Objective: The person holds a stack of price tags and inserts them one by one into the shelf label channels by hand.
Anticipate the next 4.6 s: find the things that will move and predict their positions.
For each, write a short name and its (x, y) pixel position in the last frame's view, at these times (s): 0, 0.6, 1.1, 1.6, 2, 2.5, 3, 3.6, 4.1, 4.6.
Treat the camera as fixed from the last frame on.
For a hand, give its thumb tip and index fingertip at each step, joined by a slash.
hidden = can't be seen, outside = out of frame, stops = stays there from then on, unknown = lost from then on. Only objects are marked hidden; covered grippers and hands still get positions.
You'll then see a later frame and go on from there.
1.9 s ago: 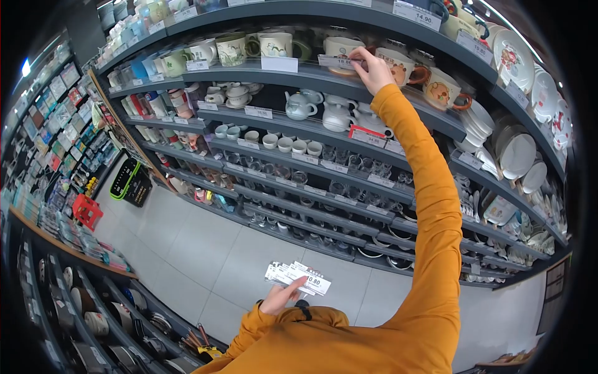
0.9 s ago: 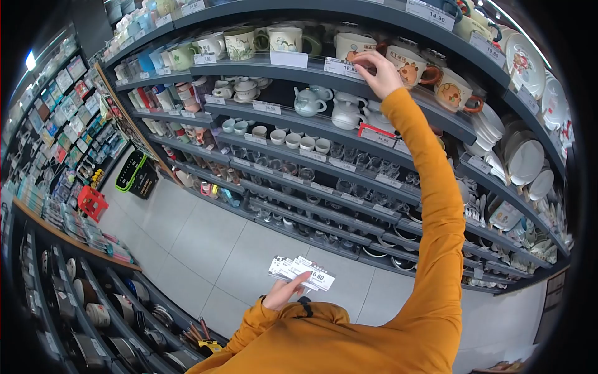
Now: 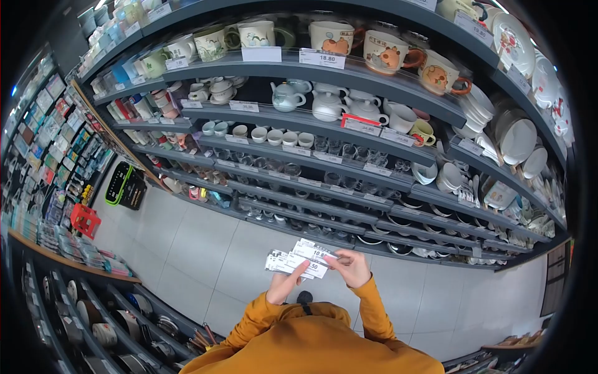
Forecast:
stack of white price tags: (293, 264) (292, 272) (294, 271) (283, 271) (284, 272) (270, 266) (248, 265) (253, 262) (351, 267) (408, 278)
white 10.80 price tag: (315, 252) (336, 208) (338, 212) (324, 219) (328, 211) (341, 221) (311, 219) (323, 221) (426, 232) (456, 190)
white 4.50 price tag: hidden (304, 272) (307, 270) (297, 267) (298, 269) (283, 267) (261, 266) (265, 262) (362, 266) (417, 275)
left hand: (305, 263)/(308, 260) (300, 272)/(305, 263) (303, 270)/(306, 266) (293, 267)/(296, 268) (293, 269)/(295, 271) (279, 265)/(279, 267) (258, 264)/(259, 266) (261, 260)/(263, 262) (360, 266)/(360, 266) (416, 275)/(414, 275)
right hand: (327, 261)/(328, 259) (351, 220)/(353, 201) (354, 223)/(356, 203) (339, 228)/(339, 209) (345, 222)/(349, 199) (353, 235)/(363, 215) (323, 233)/(334, 212) (337, 235)/(346, 214) (437, 239)/(438, 232) (462, 196)/(462, 193)

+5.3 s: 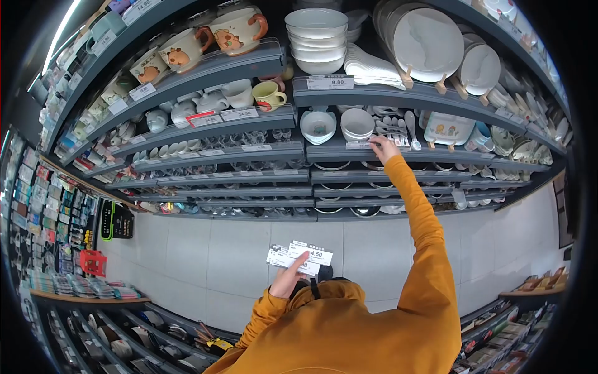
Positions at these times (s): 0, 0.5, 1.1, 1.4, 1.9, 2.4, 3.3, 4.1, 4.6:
stack of white price tags: (298, 258) (301, 257) (309, 249) (294, 259) (282, 262) (231, 277) (192, 296) (189, 291) (188, 285)
white 4.50 price tag: (310, 253) (313, 252) (322, 244) (310, 251) (305, 241) (253, 248) (159, 258) (153, 256) (161, 254)
left hand: (305, 255)/(310, 254) (307, 253)/(311, 252) (317, 246)/(321, 245) (306, 255)/(309, 252) (290, 262)/(298, 252) (237, 279)/(248, 270) (195, 297)/(204, 290) (194, 292)/(201, 289) (192, 286)/(199, 282)
right hand: (372, 145)/(370, 140) (345, 194)/(346, 189) (345, 233)/(343, 230) (317, 255)/(321, 245) (314, 246)/(315, 237) (258, 257)/(263, 244) (165, 269)/(164, 249) (158, 266)/(157, 247) (165, 262)/(165, 244)

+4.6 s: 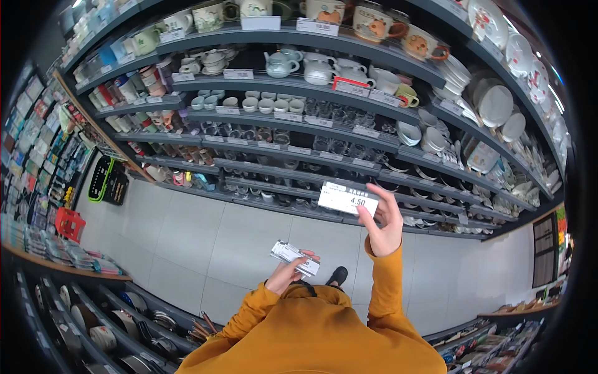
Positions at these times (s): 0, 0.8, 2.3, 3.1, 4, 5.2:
stack of white price tags: (294, 258) (304, 250) (417, 252) (434, 251) (384, 245) (470, 228)
white 4.50 price tag: (349, 200) (339, 221) (454, 222) (468, 224) (423, 218) (481, 188)
left hand: (304, 259)/(312, 254) (314, 250)/(321, 247) (424, 252)/(424, 250) (443, 250)/(440, 250) (394, 244)/(396, 245) (477, 227)/(474, 228)
right hand: (360, 210)/(368, 187) (348, 230)/(354, 213) (461, 228)/(462, 217) (475, 231)/(476, 221) (431, 226)/(433, 217) (487, 192)/(486, 188)

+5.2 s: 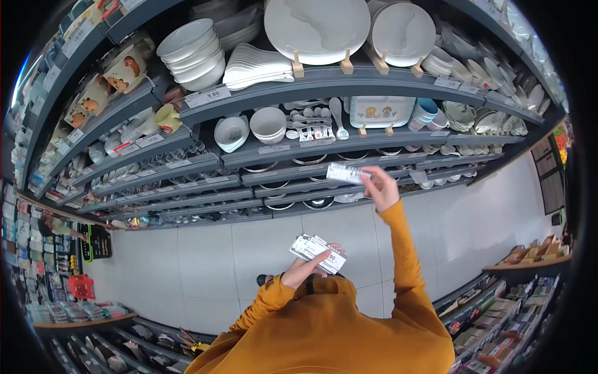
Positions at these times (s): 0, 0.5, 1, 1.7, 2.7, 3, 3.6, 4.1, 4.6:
stack of white price tags: (317, 254) (314, 246) (317, 245) (298, 251) (157, 313) (154, 319) (165, 321) (170, 323) (161, 318)
white 4.50 price tag: (349, 174) (348, 136) (350, 134) (346, 139) stops
white 17.90 price tag: (325, 256) (322, 246) (326, 246) (307, 250) (166, 307) (161, 313) (175, 318) stops
left hand: (328, 252)/(337, 247) (323, 240)/(331, 234) (326, 240)/(334, 235) (307, 250)/(314, 238) (158, 318)/(163, 297) (154, 320)/(162, 311) (167, 324)/(176, 319) (173, 325)/(180, 321) (161, 318)/(168, 310)
right hand: (363, 178)/(361, 171) (358, 136)/(358, 134) (361, 134)/(360, 131) (349, 183)/(348, 180) (180, 313)/(185, 311) (173, 320)/(178, 318) (186, 326)/(191, 323) (190, 329)/(193, 322) (185, 330)/(188, 323)

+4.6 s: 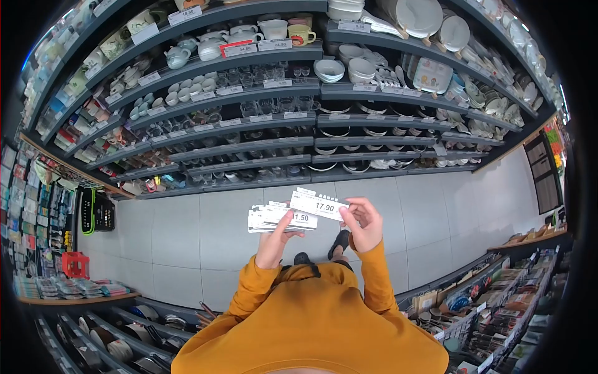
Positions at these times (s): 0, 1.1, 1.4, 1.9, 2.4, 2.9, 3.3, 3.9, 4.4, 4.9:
stack of white price tags: (281, 219) (294, 233) (293, 236) (296, 235) (283, 236) (170, 238) (143, 227) (138, 167) (117, 153) (113, 161)
white 17.90 price tag: (319, 205) (321, 205) (322, 209) (315, 223) (302, 220) (193, 221) (170, 193) (158, 132) (124, 80) (133, 82)
white 11.50 price tag: (292, 218) (305, 235) (304, 237) (309, 238) (294, 235) (177, 238) (148, 225) (142, 163) (120, 151) (116, 159)
left hand: (288, 215)/(294, 206) (300, 230)/(310, 217) (299, 233)/(307, 220) (308, 230)/(311, 222) (292, 230)/(295, 222) (172, 233)/(177, 226) (144, 224)/(152, 214) (137, 163)/(146, 157) (116, 151)/(124, 146) (112, 159)/(120, 155)
right hand: (341, 212)/(343, 202) (343, 214)/(345, 203) (345, 217)/(345, 208) (336, 225)/(334, 216) (312, 223)/(308, 213) (189, 223)/(188, 217) (164, 194)/(165, 188) (154, 129)/(155, 125) (123, 80)/(123, 77) (128, 79)/(132, 78)

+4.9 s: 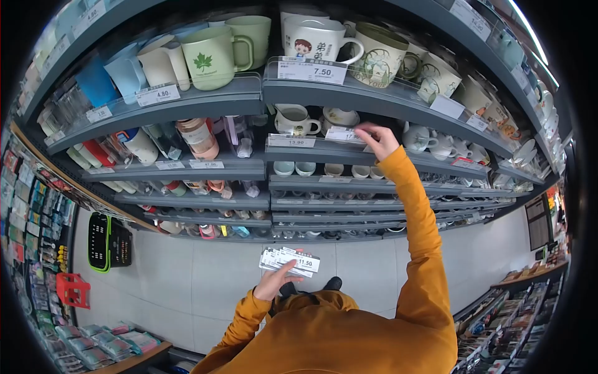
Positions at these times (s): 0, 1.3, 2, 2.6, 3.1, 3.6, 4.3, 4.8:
stack of white price tags: (289, 262) (355, 286) (400, 338) (394, 354) (402, 355) (405, 355) stops
white 11.50 price tag: (299, 261) (369, 281) (422, 316) (459, 324) (482, 322) (487, 319) (486, 317) (483, 313)
left hand: (293, 262)/(300, 252) (368, 286)/(368, 281) (406, 339)/(408, 328) (399, 354)/(402, 343) (407, 355)/(410, 344) (410, 355)/(413, 344) (412, 354)/(415, 344) (412, 351)/(416, 341)
right hand: (358, 133)/(355, 130) (381, 287)/(383, 285) (430, 320)/(427, 320) (467, 326)/(465, 324) (487, 325)/(489, 318) (491, 323)/(494, 315) (490, 321)/(494, 312) (488, 317)/(491, 306)

